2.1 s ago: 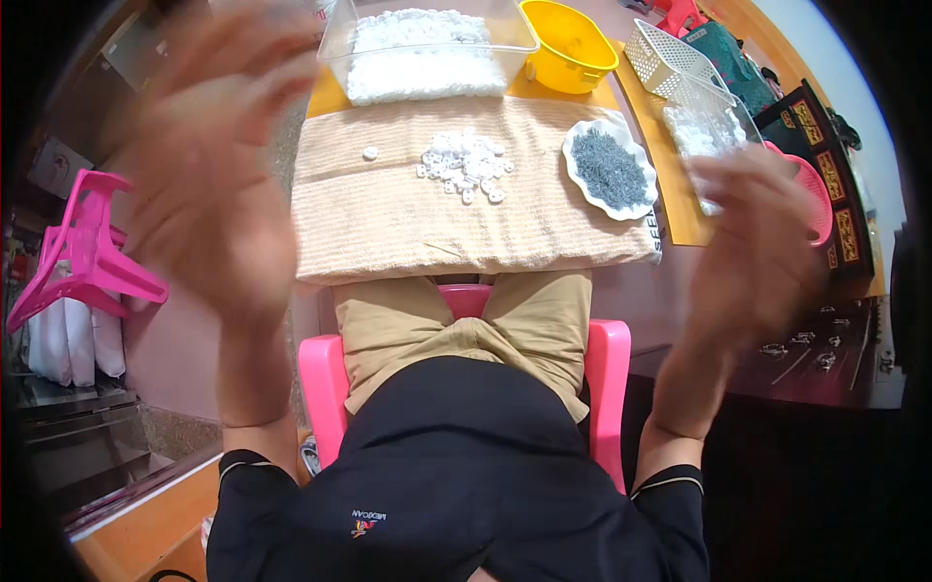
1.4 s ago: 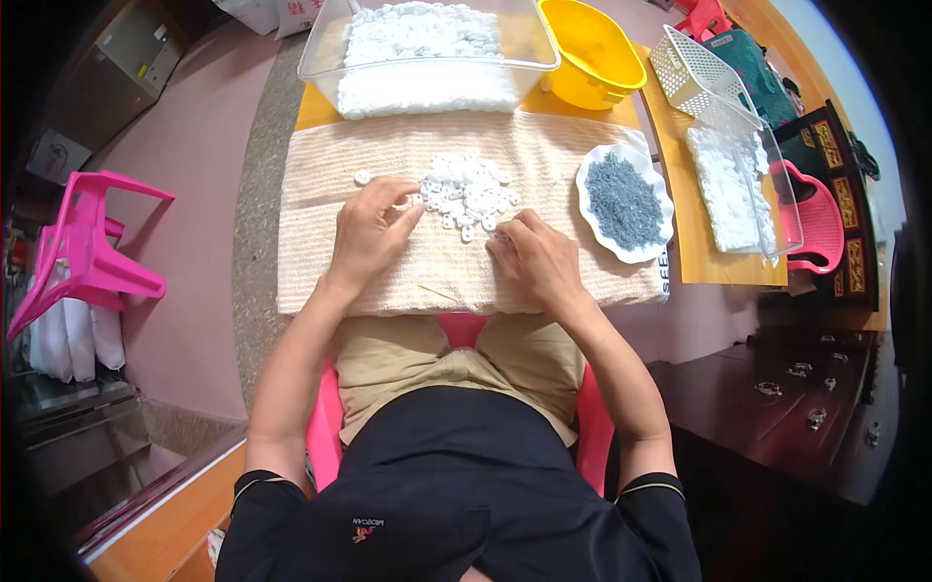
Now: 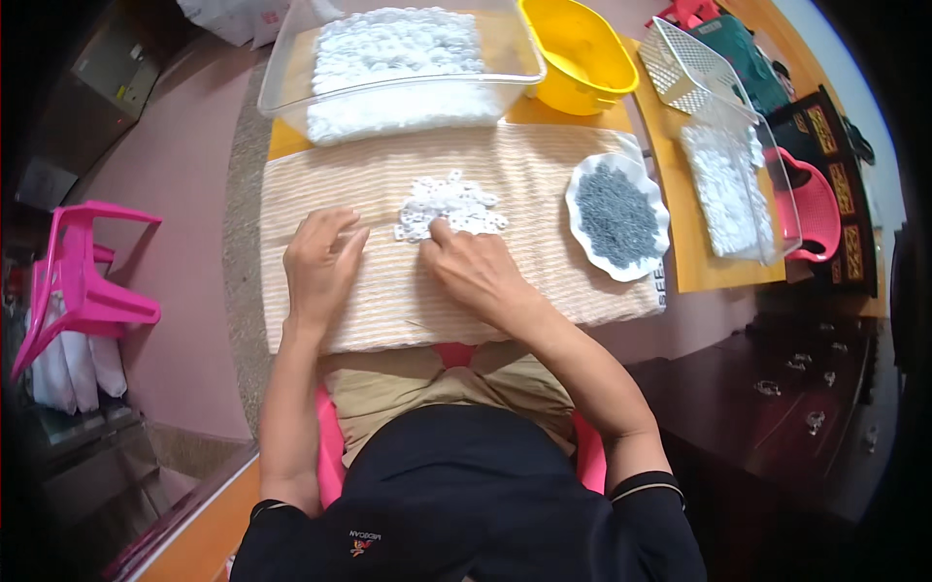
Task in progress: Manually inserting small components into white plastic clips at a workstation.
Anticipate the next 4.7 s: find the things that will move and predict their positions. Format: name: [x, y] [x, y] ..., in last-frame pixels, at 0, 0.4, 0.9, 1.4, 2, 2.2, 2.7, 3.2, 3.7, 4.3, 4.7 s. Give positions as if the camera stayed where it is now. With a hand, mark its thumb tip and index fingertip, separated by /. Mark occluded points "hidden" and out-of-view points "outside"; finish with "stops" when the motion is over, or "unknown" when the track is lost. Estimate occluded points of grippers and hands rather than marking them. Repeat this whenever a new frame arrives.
small white plastic clip insert: hidden hidden [426, 236] [378, 227] [322, 217] [316, 219] [380, 228] [404, 240] [416, 245] [422, 254] [428, 258]
left hand: [365, 234]/[358, 218] [402, 244]/[399, 231] [425, 256]/[423, 240] [428, 259]/[420, 246] [332, 217]/[315, 210] [325, 221]/[310, 215] [384, 230]/[381, 219] [410, 243]/[408, 236] [417, 251]/[415, 243] [428, 260]/[424, 252] [432, 264]/[428, 256]
right hand: [449, 256]/[450, 253] [452, 255]/[456, 251] [445, 235]/[447, 230] [430, 247]/[429, 241] [361, 218]/[372, 211] [365, 234]/[376, 227] [603, 51]/[616, 43] [597, 259]/[606, 242] [596, 268]/[605, 254] [602, 273]/[609, 259] [603, 271]/[608, 259]

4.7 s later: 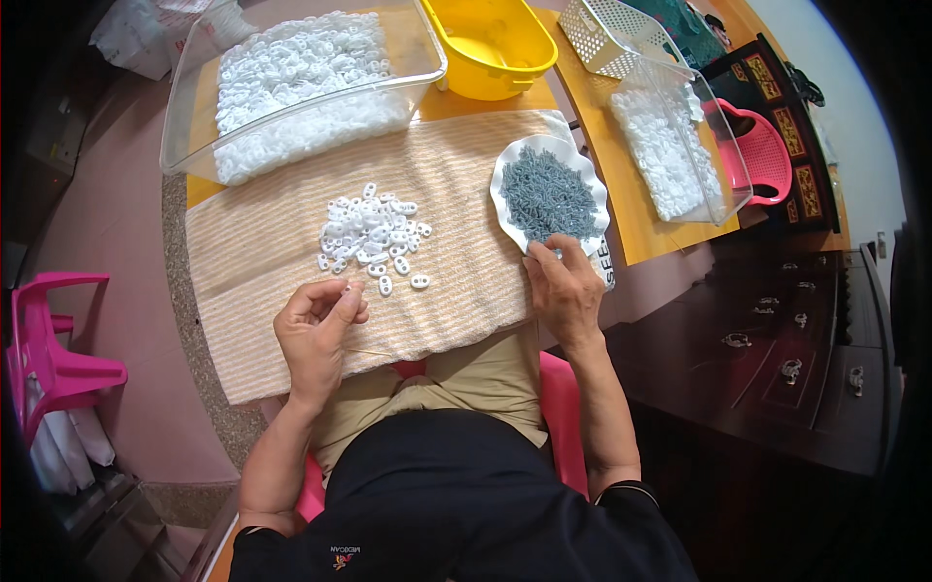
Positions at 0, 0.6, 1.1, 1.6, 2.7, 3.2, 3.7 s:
small white plastic clip insert: [348, 287] [354, 291] [366, 296] [393, 303] stops
tiny gray metal spring: hidden hidden [536, 249] [443, 281] [403, 298] [401, 303] hidden
left hand: [353, 293]/[347, 285] [360, 295]/[355, 289] [368, 305]/[366, 296] [384, 309]/[389, 292] [389, 312]/[396, 297] stops
right hand: [535, 260]/[538, 247] [536, 259]/[540, 252] [544, 253]/[549, 252] [457, 282]/[448, 274] [410, 302]/[405, 300] stops

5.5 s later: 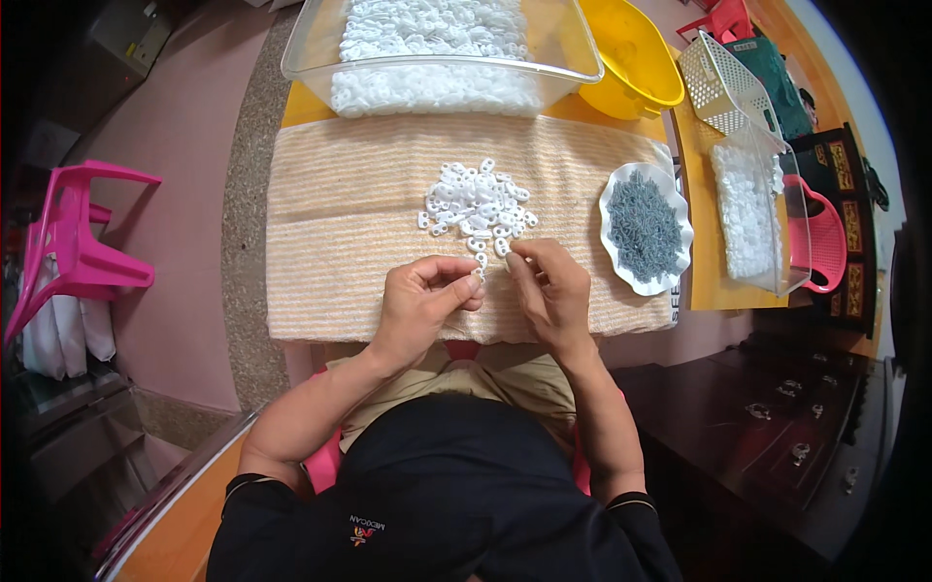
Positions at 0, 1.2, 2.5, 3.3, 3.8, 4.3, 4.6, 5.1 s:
white oval two-hole clip shell: [502, 246] [494, 275] [496, 264] [499, 264] [495, 268] [494, 272] stops
right hand: [512, 261]/[514, 253] [495, 284]/[499, 278] [497, 278]/[491, 248] [499, 276]/[493, 248] [495, 280]/[490, 253] [494, 283]/[489, 258] [495, 285]/[490, 260] [493, 291]/[486, 263]

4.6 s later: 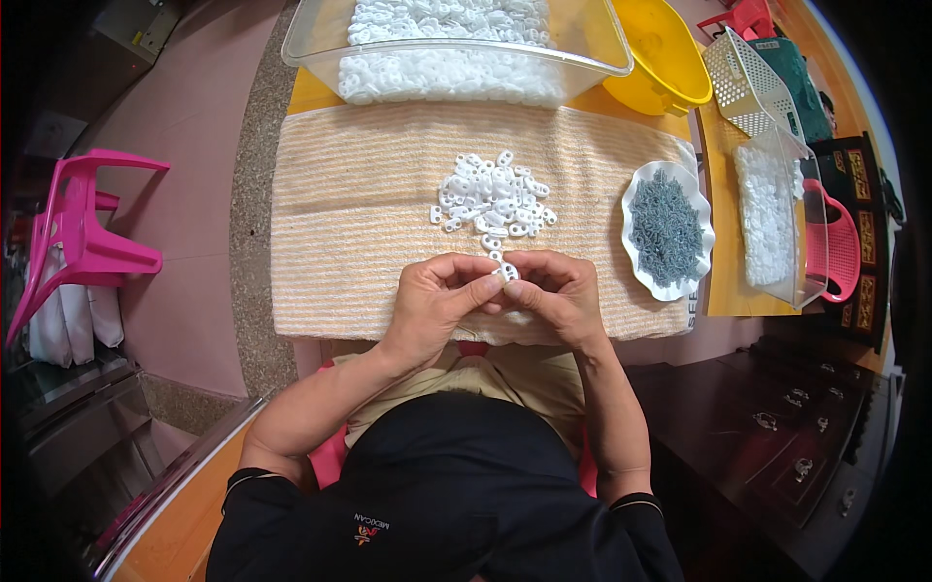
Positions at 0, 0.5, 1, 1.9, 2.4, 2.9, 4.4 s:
white oval two-hole clip shell: [510, 272] [506, 278] [506, 291] [496, 288] hidden hidden hidden
left hand: [493, 278]/[500, 267] [496, 284]/[501, 270] [493, 292]/[484, 284] [488, 291]/[479, 290] [491, 291]/[498, 284] [465, 250]/[470, 240] [467, 253]/[469, 244]
right hand: [510, 286]/[505, 259] [508, 294]/[502, 263] [501, 309]/[501, 274] [502, 308]/[506, 292] [673, 129]/[678, 122] [553, 229]/[553, 220] [543, 241]/[546, 224]

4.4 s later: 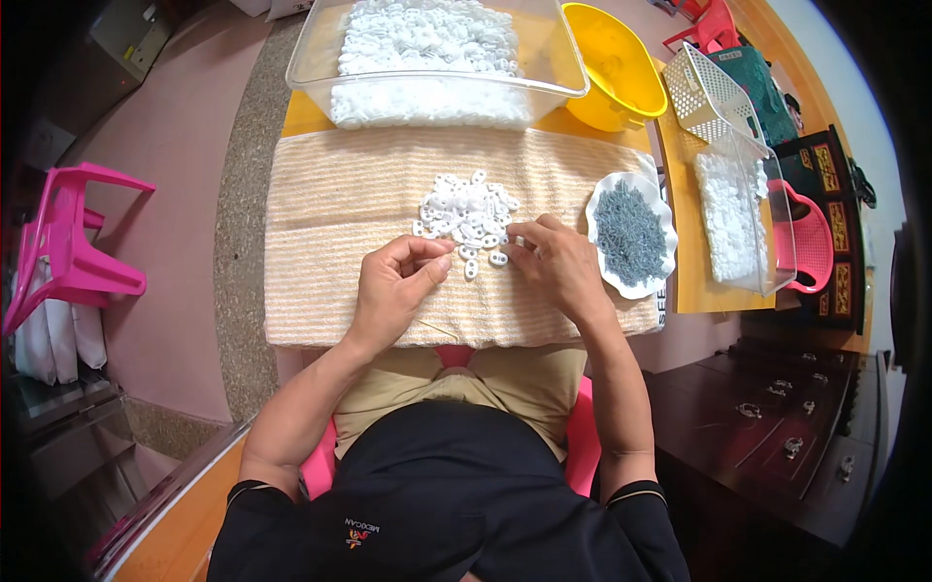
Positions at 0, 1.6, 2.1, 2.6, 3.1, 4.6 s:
small white plastic clip insert: hidden [472, 281] [474, 290] [476, 293] [478, 296] [493, 304]
left hand: [446, 261]/[448, 254] [458, 277]/[466, 278] [464, 285]/[466, 288] unknown
right hand: [515, 250]/[517, 235] [488, 291]/[493, 278] [597, 286]/[613, 272] [599, 281]/[606, 274] [606, 281]/[611, 276] [525, 293]/[518, 295]

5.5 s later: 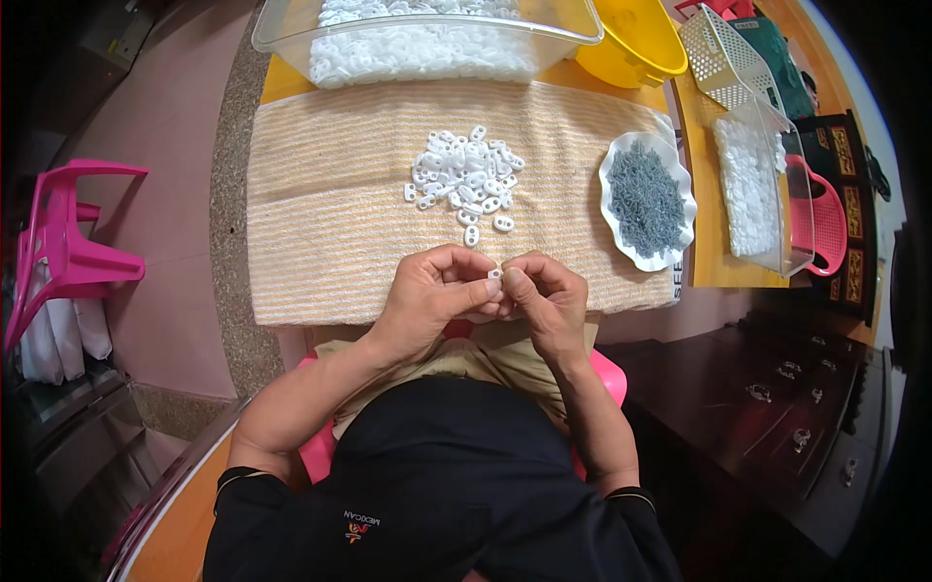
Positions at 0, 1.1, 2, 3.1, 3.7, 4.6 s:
left hand: [489, 281]/[494, 271] [490, 286]/[488, 275] [490, 274]/[488, 266] [388, 233]/[387, 222] [367, 224]/[368, 216] [363, 224]/[361, 219]
right hand: [510, 270]/[502, 274] [505, 280]/[497, 284] [505, 280]/[501, 276] [526, 269]/[524, 255] stops

